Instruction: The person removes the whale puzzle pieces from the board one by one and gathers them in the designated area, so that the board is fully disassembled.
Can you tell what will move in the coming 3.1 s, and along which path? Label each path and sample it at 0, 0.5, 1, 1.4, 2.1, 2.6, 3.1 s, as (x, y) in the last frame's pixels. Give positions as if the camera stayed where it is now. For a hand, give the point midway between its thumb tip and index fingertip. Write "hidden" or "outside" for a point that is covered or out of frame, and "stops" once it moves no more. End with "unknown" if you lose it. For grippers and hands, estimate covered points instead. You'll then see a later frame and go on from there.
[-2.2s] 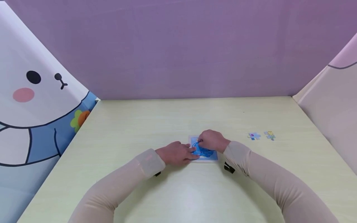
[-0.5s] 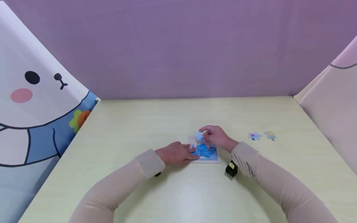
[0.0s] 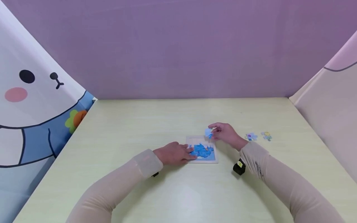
pale blue corner puzzle piece: (209, 133) (221, 131) (229, 130) (232, 130) (233, 134) (233, 133) hidden
right hand: (210, 131) (221, 131) (230, 129) (234, 129) stops

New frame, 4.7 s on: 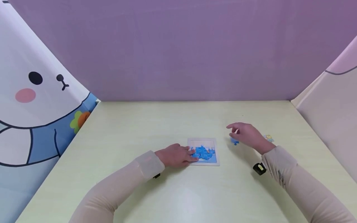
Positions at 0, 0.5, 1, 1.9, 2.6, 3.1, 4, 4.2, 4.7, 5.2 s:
blue patterned edge puzzle piece: (211, 151) (211, 151) (211, 151) (210, 154) (210, 154) (210, 153) (210, 153) (214, 150) (224, 150) (234, 149)
right hand: (228, 132) (222, 141) (218, 149) (213, 156) (212, 154) (211, 152) (215, 152) (218, 150) (227, 148) (235, 146)

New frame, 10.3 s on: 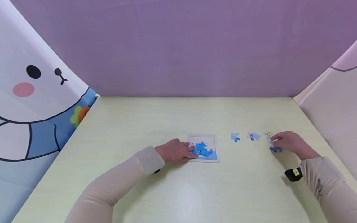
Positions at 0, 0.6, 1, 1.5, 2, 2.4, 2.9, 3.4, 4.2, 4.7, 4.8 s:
right hand: (272, 141) (257, 141) (248, 140) (234, 142) (214, 143) (204, 144) (201, 145) (202, 148) (202, 146) (202, 143) (202, 143)

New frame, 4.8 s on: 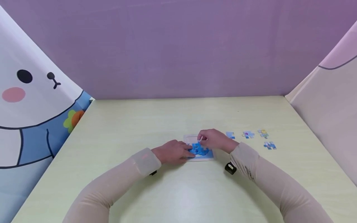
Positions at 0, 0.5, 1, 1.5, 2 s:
bright blue puzzle piece: (198, 146) (200, 146) (206, 144) (221, 144) hidden
right hand: (199, 143) (199, 141) (205, 139) (220, 139) unknown

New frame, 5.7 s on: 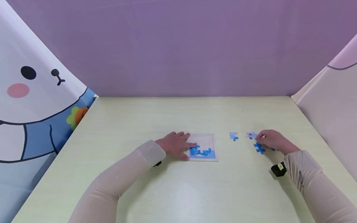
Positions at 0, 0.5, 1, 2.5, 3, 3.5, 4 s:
right hand: (256, 140) (246, 135) (212, 143) (193, 149) stops

